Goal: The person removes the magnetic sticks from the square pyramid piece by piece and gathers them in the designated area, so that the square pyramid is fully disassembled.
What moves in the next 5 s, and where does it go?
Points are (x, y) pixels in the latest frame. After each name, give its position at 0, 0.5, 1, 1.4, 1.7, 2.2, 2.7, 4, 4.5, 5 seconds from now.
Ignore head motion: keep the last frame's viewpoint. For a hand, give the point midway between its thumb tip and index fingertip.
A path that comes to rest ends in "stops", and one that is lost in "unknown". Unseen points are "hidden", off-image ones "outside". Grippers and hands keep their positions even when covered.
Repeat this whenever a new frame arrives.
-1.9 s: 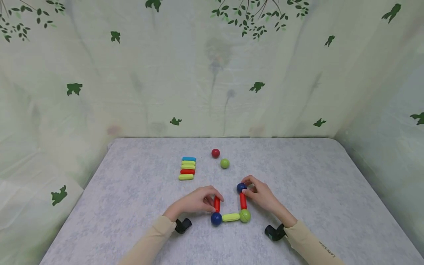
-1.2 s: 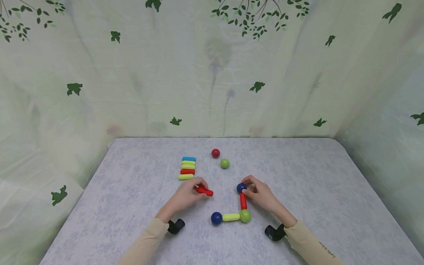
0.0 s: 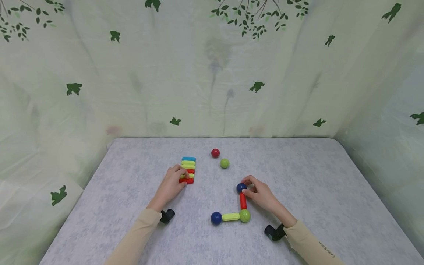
blue magnetic ball: (217, 219) (217, 219) (217, 218) (216, 214) (218, 203) (215, 173) (215, 165) (216, 169) stops
left hand: (182, 181) (199, 193) (215, 220) (216, 217) (218, 204) (213, 172) (212, 163) (228, 221) stops

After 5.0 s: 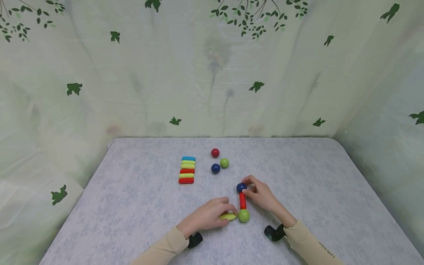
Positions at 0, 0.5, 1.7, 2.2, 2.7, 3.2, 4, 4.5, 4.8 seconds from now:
lime green magnetic stick: (227, 216) (204, 197) (187, 186) stops
green magnetic ball: (244, 216) (244, 216) (226, 206) (221, 199) (220, 198) (194, 192) (200, 171) (206, 164) (208, 162)
red magnetic stick: (242, 201) (242, 201) (237, 198) (234, 198) stops
blue magnetic ball: (241, 188) (242, 188) (247, 191) (246, 195) stops
left hand: (227, 218) (201, 198) (205, 194) (219, 202) (218, 199) (192, 192) (197, 170) (203, 163) (204, 161)

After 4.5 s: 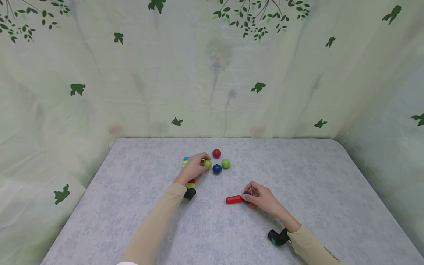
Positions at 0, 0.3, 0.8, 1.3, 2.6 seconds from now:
red magnetic stick: (234, 199) (233, 199) (234, 199) (232, 199) (188, 192)
blue magnetic ball: (247, 197) (247, 197) (247, 197) (245, 197) (236, 182)
left hand: (204, 163) (206, 161) (213, 177) (225, 199) (181, 192)
right hand: (237, 194) (237, 194) (237, 194) (235, 194) (227, 179)

